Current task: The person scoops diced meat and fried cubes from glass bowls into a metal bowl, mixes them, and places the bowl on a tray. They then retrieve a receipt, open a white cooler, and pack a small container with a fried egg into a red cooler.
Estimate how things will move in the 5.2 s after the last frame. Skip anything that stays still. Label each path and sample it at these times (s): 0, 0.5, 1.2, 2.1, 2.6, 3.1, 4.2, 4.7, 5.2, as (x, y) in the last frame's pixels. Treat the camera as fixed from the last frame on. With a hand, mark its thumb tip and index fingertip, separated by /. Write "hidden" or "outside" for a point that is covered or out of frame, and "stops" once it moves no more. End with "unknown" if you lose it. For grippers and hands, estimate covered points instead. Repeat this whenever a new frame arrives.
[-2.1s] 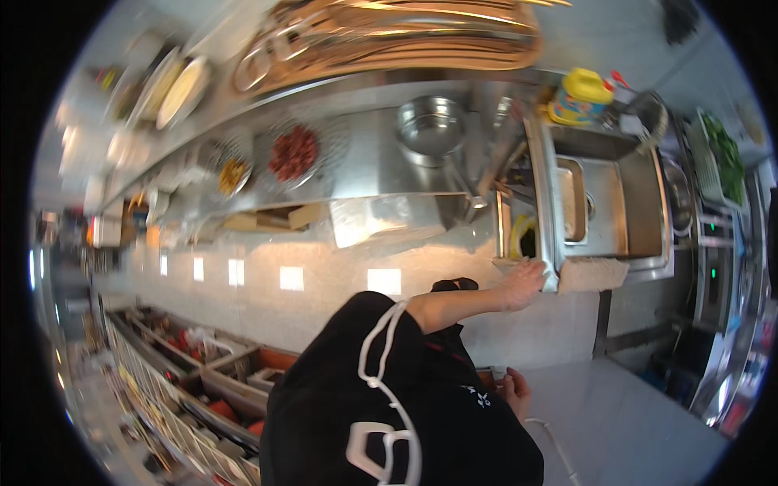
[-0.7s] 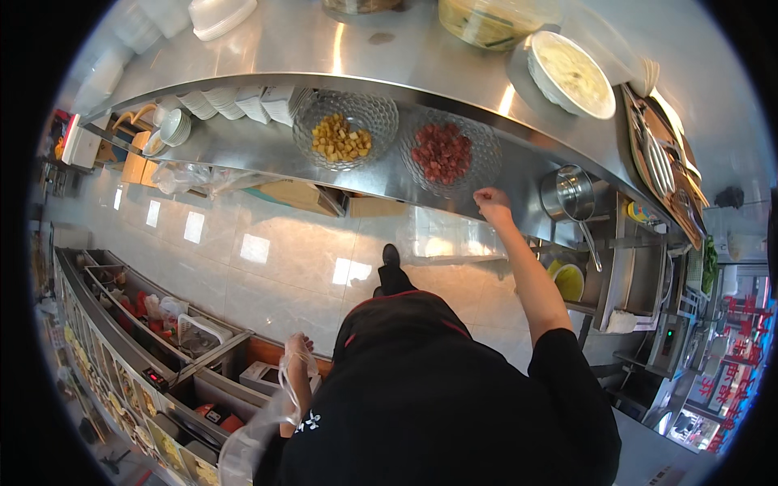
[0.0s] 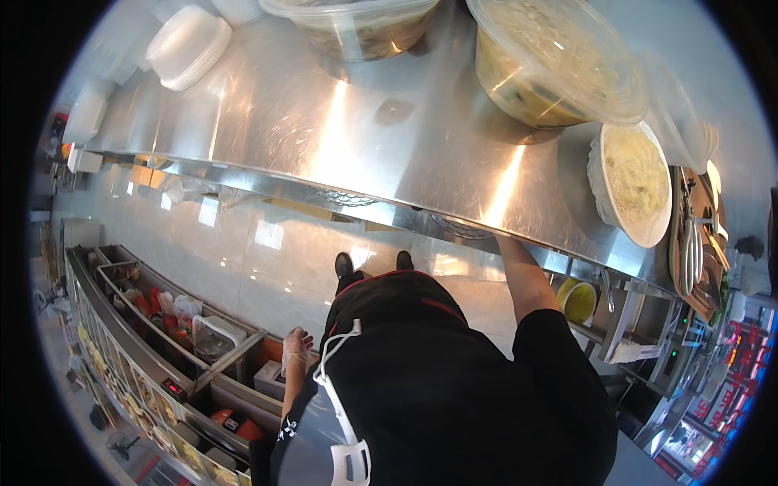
left hand: (298, 328)/(300, 327) (270, 268)/(273, 268) (278, 236)/(280, 236) (265, 267)/(267, 266) (277, 249)/(279, 247) (295, 218)/(296, 219) (381, 302)/(376, 298) (372, 305)/(367, 296) (304, 321)/(309, 320)
right hand: (488, 203)/(492, 203) (473, 260)/(468, 254) outside (447, 219)/(453, 216) (461, 243)/(459, 235) outside (592, 338)/(595, 340) (590, 335)/(595, 335) (428, 317)/(431, 313)

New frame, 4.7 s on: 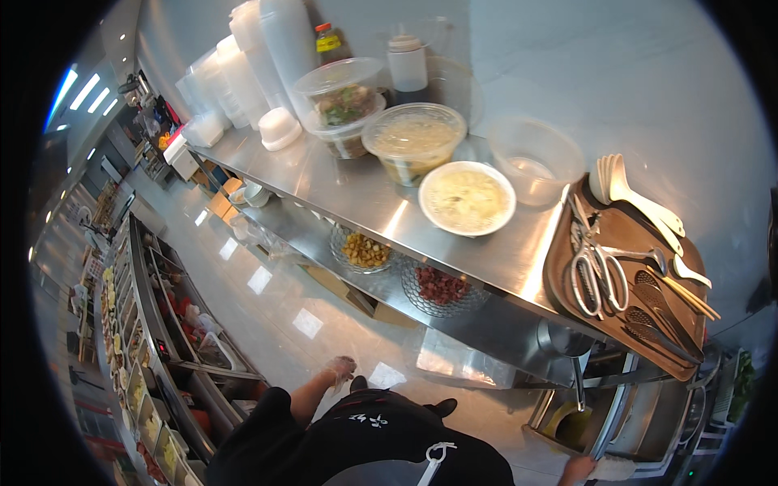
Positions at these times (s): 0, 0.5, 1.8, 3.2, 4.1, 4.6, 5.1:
left hand: (356, 372)/(357, 365) (299, 367)/(304, 369) (283, 369)/(287, 370) (214, 336)/(217, 335) (189, 299)/(190, 300) (169, 293)/(173, 296) (156, 324)/(165, 328)
right hand: (578, 458)/(584, 458) (398, 395)/(404, 395) (387, 307)/(391, 311) (243, 239)/(246, 242) (211, 243)/(213, 245) (199, 230)/(201, 231) (140, 253)/(140, 256)

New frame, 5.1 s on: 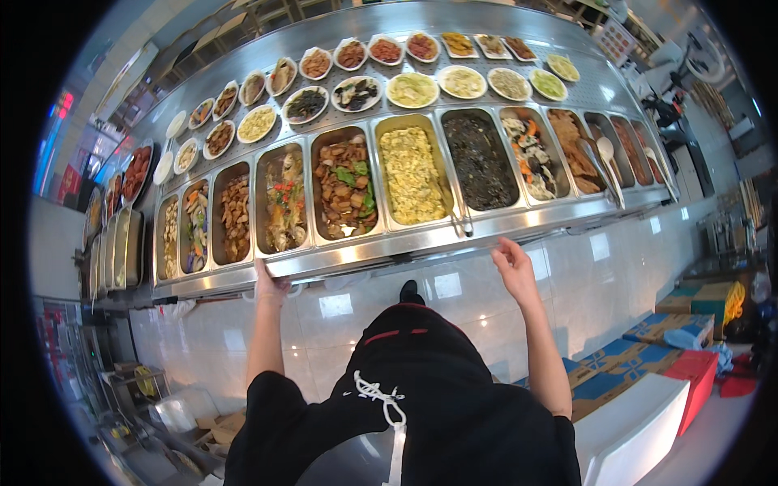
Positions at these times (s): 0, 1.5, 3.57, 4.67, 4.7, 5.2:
metal serving tongs: (457, 213) (484, 164) (485, 169) (488, 125) (488, 121) (470, 118)
left hand: (256, 258)/(269, 261) (253, 281)/(260, 281) stops
right hand: (492, 254)/(497, 240) (508, 184)/(511, 178) (500, 187)/(509, 189) (511, 148)/(509, 142) (513, 147)/(510, 141) (494, 141)/(492, 135)

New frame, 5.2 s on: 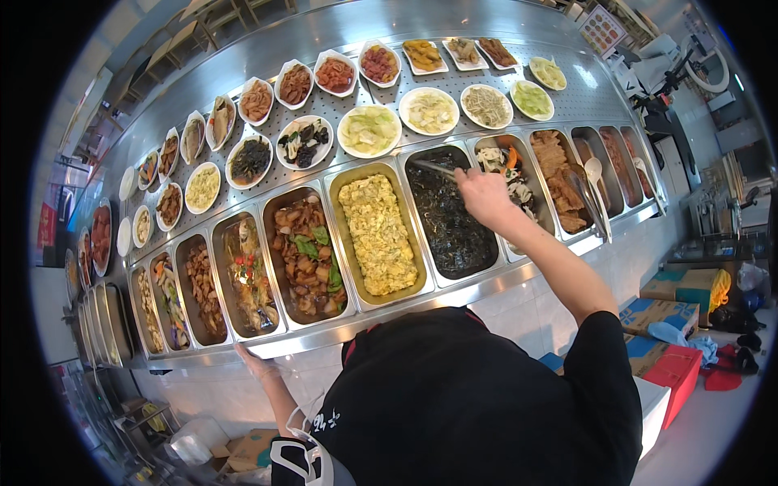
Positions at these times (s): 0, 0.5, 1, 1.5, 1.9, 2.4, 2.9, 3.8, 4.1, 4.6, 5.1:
metal serving tongs: (440, 169) (469, 196) (488, 253) (524, 240) (559, 218) (536, 206) (533, 174) (563, 236) (569, 242) (569, 242) hidden
left hand: (234, 346)/(238, 338) (233, 346)/(240, 336) (231, 343)/(236, 335) (229, 342)/(234, 335) (241, 341)/(248, 332) (270, 327)/(281, 323) (270, 330)/(277, 332) (358, 287)/(356, 280) (421, 297)/(426, 298) (619, 265)/(612, 267) (659, 180)/(655, 182)
right hand: (469, 187)/(467, 179) (492, 211)/(496, 205) (507, 270)/(509, 259) (533, 257)/(536, 252) (562, 236)/(566, 230) (542, 221)/(544, 216) (541, 187)/(543, 189) (552, 260)/(561, 246) (587, 299)/(584, 302) (638, 317)/(633, 313) (661, 249)/(657, 247)

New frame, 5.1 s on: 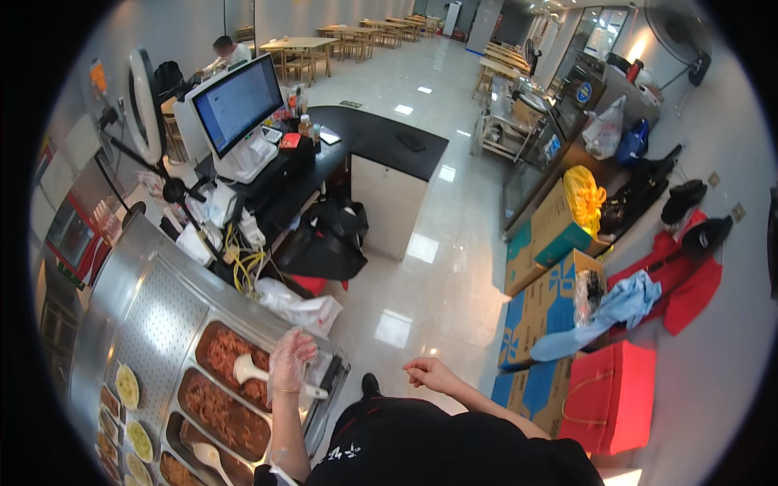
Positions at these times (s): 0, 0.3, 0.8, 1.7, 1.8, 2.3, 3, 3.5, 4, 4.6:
white printed receipt: (258, 151) (258, 151) (258, 151) (315, 229) (314, 224) (328, 217) (345, 182) (356, 173) stops
left hand: (290, 335)/(299, 331) (282, 325)/(288, 323) (281, 328)/(286, 329) (302, 230)/(292, 227) (307, 227)/(300, 223) (345, 224)/(343, 220) (365, 174)/(358, 175) (378, 165)/(370, 164) stops
right hand: (409, 370)/(404, 370) (376, 300)/(372, 303) (283, 161)/(284, 160) (321, 225)/(318, 228) (315, 214)/(311, 218) (307, 190)/(299, 195) (341, 151)/(326, 153) (353, 140)/(340, 139) stops

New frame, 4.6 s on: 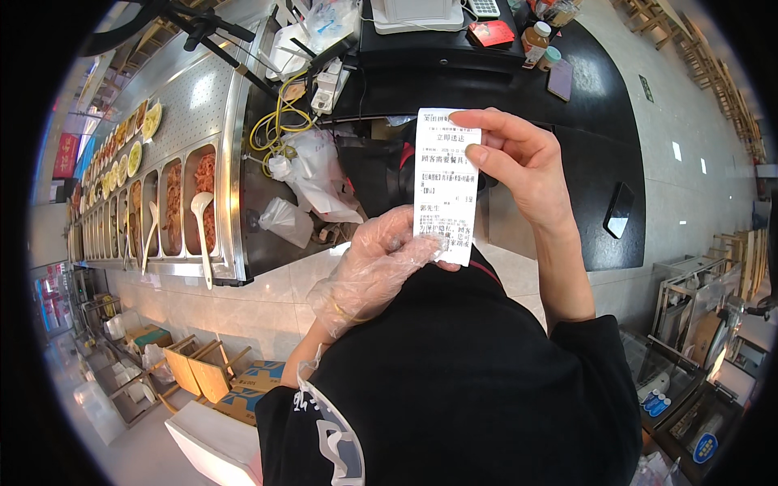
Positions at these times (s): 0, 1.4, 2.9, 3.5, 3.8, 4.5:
white printed receipt: (446, 186) (452, 137) (473, 143) (478, 153) (480, 156) (479, 162)
left hand: (441, 241)/(453, 219) (419, 203)/(422, 187) (472, 186)/(478, 184) (473, 213)/(481, 201) (469, 218)/(480, 217) (467, 231)/(478, 234)
right hand: (473, 154)/(455, 120) (466, 120)/(457, 102) (495, 110)/(486, 86) (507, 136)/(498, 102) (511, 142)/(503, 105) (507, 143)/(501, 108)

